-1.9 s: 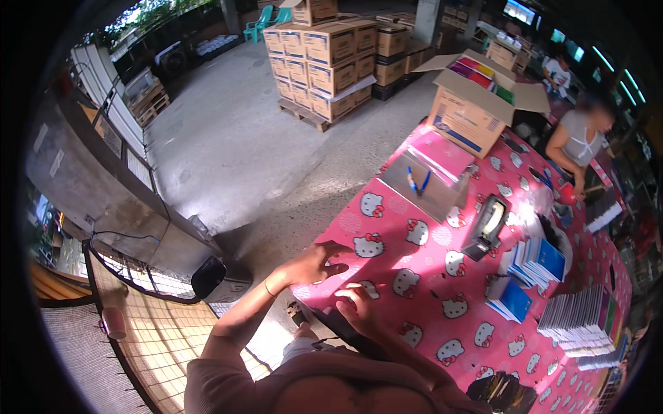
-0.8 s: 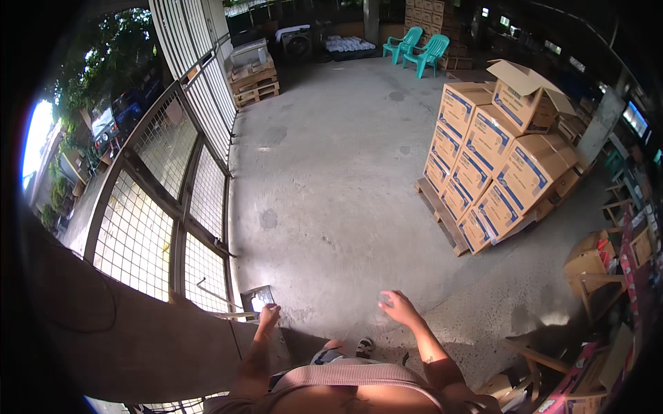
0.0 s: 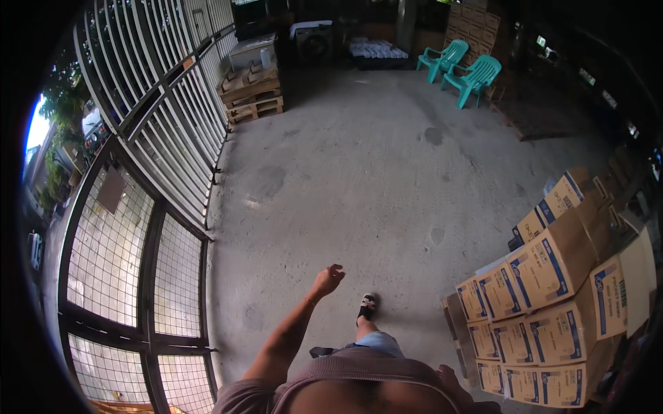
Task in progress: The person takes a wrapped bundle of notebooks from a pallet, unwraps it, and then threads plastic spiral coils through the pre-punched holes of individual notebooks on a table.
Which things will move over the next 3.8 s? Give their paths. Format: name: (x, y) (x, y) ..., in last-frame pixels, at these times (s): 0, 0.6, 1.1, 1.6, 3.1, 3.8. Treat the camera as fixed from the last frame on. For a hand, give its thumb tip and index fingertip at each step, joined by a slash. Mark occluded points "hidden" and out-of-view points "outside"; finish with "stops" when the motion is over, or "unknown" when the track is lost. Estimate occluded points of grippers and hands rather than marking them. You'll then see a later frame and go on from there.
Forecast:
left hand: (344, 276)/(341, 270) (299, 198)/(299, 202) (365, 102)/(364, 105) (341, 88)/(340, 90) (371, 41)/(369, 43) (370, 40)/(367, 41)
right hand: (443, 362)/(442, 363) (397, 158)/(396, 160) (433, 139)/(433, 140) (392, 75)/(392, 76) (399, 48)/(399, 49) (375, 40)/(378, 44)

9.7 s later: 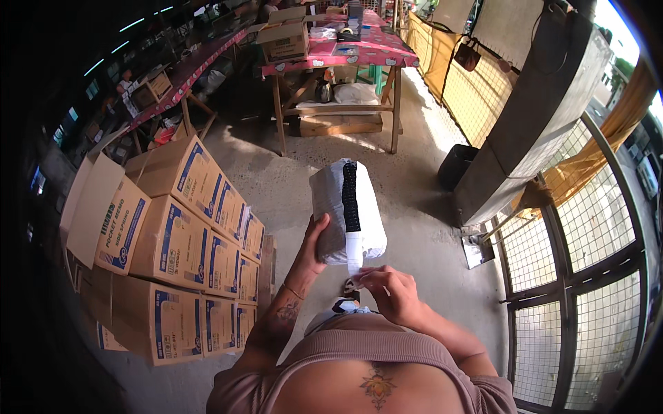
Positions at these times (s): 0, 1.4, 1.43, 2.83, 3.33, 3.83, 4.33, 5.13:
white paper-wrapped bundle: (347, 212) (365, 32) (365, 31) (367, 22) (365, 22) (349, 26) stops
bunch of black spiral coils: hidden hidden hidden hidden (363, 41) (344, 42) stops
left hand: (325, 216)/(335, 208) (363, 48)/(363, 52) (362, 46)/(362, 51) (366, 41)/(365, 34) (360, 32)/(356, 36) (332, 39)/(329, 41) (333, 38)/(331, 40) (348, 38)/(340, 40)
right hand: (367, 284)/(368, 280) (371, 47)/(372, 50) (371, 46)/(372, 49) (366, 40)/(364, 40) (367, 42)/(370, 40) (352, 40)/(354, 37) (350, 41)/(352, 36) (350, 42)/(352, 46)

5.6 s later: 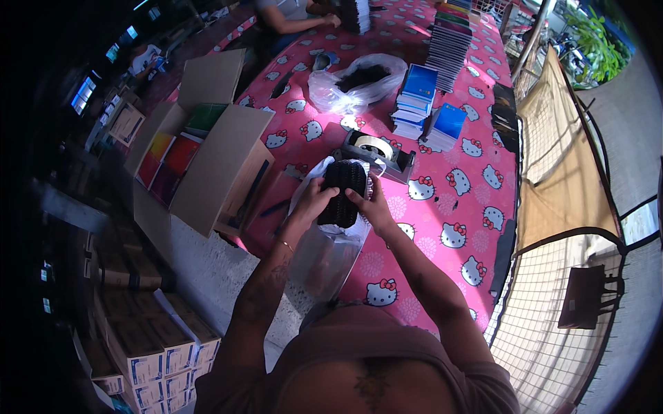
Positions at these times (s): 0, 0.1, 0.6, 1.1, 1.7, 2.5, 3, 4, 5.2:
bunch of black spiral coils: (343, 193) (341, 193) (340, 190) (342, 184) (351, 184) (347, 164) (408, 248) (456, 296) (453, 299)
left hand: (335, 187)/(329, 181) (339, 185)/(335, 182) (348, 181)/(322, 175) (353, 180)/(332, 166) (352, 167)/(354, 167) (353, 150)/(364, 146) (425, 225)/(433, 221) (459, 279)/(450, 273) (375, 277)/(388, 265)
right hand: (347, 192)/(366, 176) (347, 191)/(368, 174) (354, 176)/(361, 176) (359, 174)/(369, 175) (358, 181)/(367, 178) (337, 173)/(364, 140) (410, 240)/(423, 218) (443, 290)/(467, 285) (447, 296)/(478, 299)

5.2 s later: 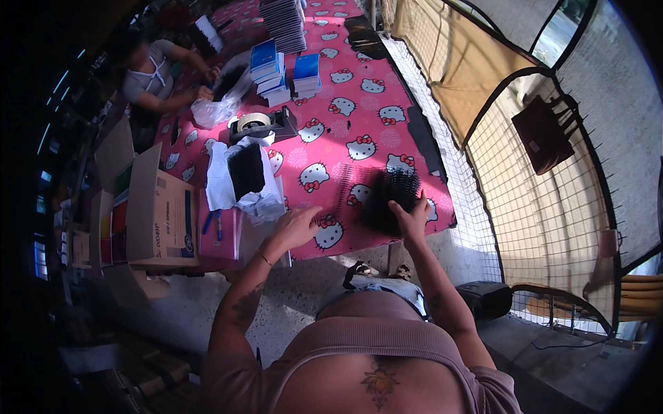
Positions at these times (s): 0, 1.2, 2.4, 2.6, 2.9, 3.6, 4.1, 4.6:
single black spiral coil: (343, 189) (310, 214) (306, 212) (309, 213) (318, 213) (376, 211) (380, 218) hidden
left hand: (313, 224)/(319, 208) (309, 227)/(308, 211) (305, 224)/(300, 208) (308, 226)/(304, 210) (319, 230)/(316, 212) (372, 226)/(385, 224) (370, 227)/(385, 227) (365, 198)/(376, 190)
right hand: (391, 202)/(426, 189) (356, 207)/(344, 191) (354, 216)/(355, 213) (353, 219)/(354, 213) (343, 242)/(334, 235) (378, 239)/(377, 217) (378, 241)/(377, 219) (414, 208)/(422, 201)

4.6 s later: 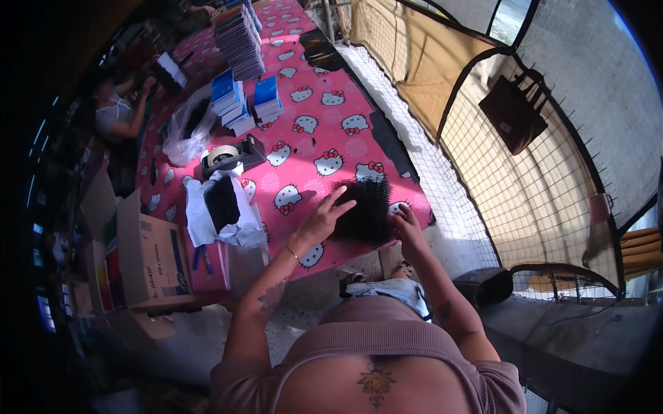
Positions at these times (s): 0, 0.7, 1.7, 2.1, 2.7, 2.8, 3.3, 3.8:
bunch of black spiral coils: (365, 210) (385, 192) (307, 174) (322, 187) stops
short stack of blue notebooks: (267, 96) (267, 96) (267, 96) (267, 96) (265, 98) (265, 92) (271, 96) (274, 67)
left hand: (339, 211)/(349, 202) (403, 224)/(384, 205) (321, 164)/(290, 178) (349, 146)/(334, 156) (266, 113)/(256, 126) (265, 128)/(262, 137) (281, 218)/(275, 230) (313, 138)/(307, 140)
right hand: (390, 214)/(399, 204) (392, 198)/(368, 168) (329, 115)/(314, 110) (287, 100)/(276, 99) (274, 114)/(257, 115) (274, 116)/(257, 119) (283, 108)/(268, 109) (280, 93)/(269, 93)

